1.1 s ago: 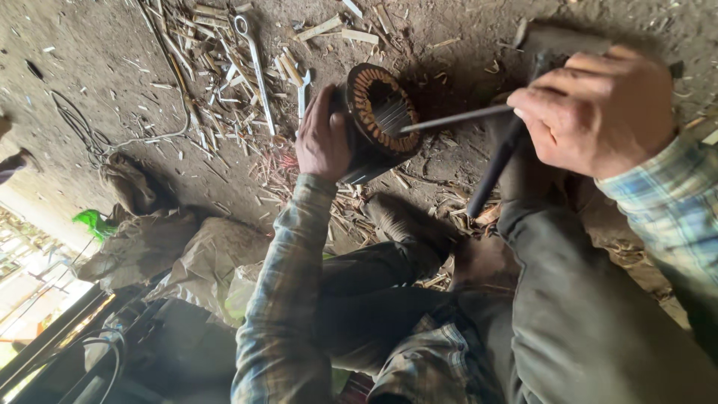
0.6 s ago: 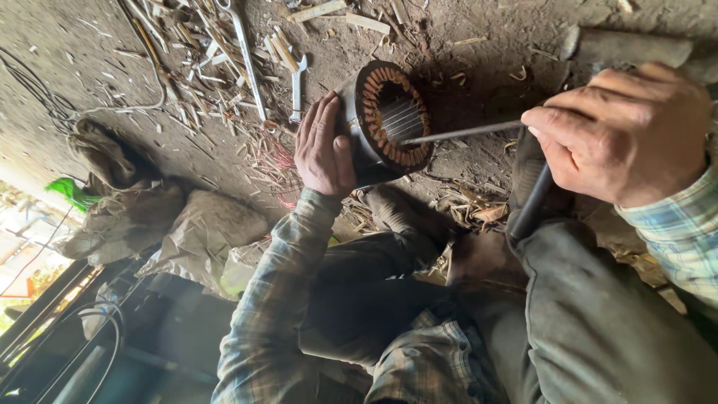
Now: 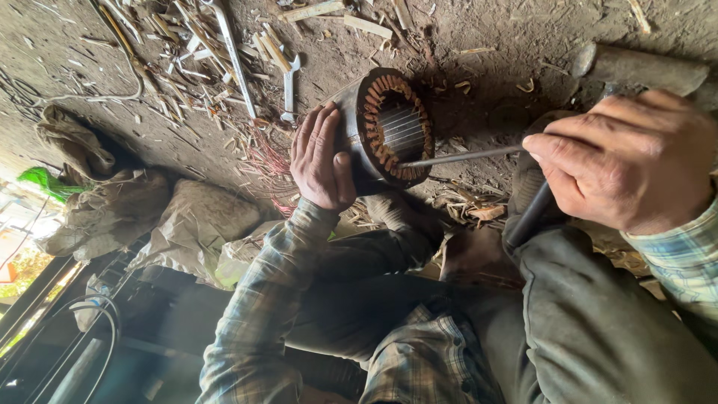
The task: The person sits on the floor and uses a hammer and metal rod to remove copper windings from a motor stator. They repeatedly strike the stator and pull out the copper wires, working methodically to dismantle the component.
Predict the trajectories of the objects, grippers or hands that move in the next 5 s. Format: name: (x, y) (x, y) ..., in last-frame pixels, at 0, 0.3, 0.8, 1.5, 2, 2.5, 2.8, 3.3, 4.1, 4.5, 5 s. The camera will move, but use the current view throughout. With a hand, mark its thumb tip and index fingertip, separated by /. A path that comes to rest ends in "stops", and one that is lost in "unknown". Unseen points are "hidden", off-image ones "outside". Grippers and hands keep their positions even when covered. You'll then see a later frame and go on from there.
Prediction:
motor stator with copper windings: (378, 130) (378, 131) (378, 133) (370, 140) (365, 137) (343, 178) (340, 163) (336, 147) (338, 135) (339, 133) (345, 137)
thin metal rod: (482, 154) (484, 150) (490, 149) (506, 131) (437, 139) (348, 150) (280, 158) (318, 71) (325, 38) (329, 49) (349, 87)
left hand: (339, 149)/(331, 111) (340, 149)/(332, 110) (343, 151)/(333, 112) (342, 140)/(336, 105) (331, 163)/(312, 143) (301, 163)/(263, 131) (322, 157)/(292, 118) (299, 165)/(293, 125) (288, 151)/(285, 115) (294, 147)/(291, 111) (315, 151)/(313, 120)
right hand: (541, 148)/(538, 141) (541, 146)/(542, 139) (541, 146)/(543, 138) (594, 144)/(593, 139) outside (669, 377)/(688, 342) (324, 181)/(317, 154) (351, 113)/(325, 72) (363, 95)/(332, 39) (360, 101)/(330, 50) (369, 125)/(348, 84)

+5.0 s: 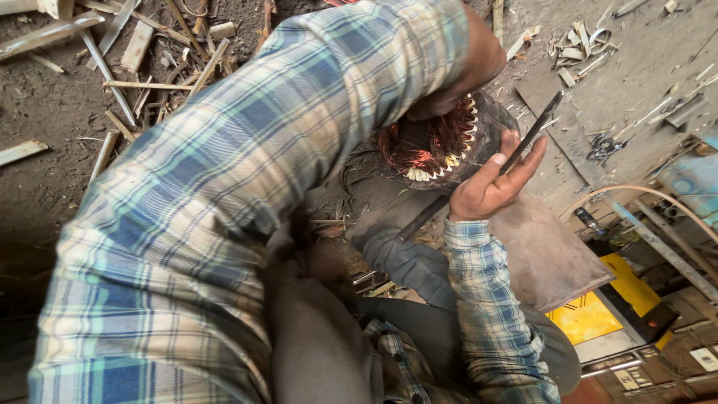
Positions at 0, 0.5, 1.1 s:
thin metal rod: (530, 135) (495, 167) (481, 172)
left hand: (413, 126)/(435, 95) (388, 136)/(416, 105) (382, 143)/(399, 110)
right hand: (502, 157)/(544, 140) (479, 176)/(512, 158) (471, 179)/(501, 161)

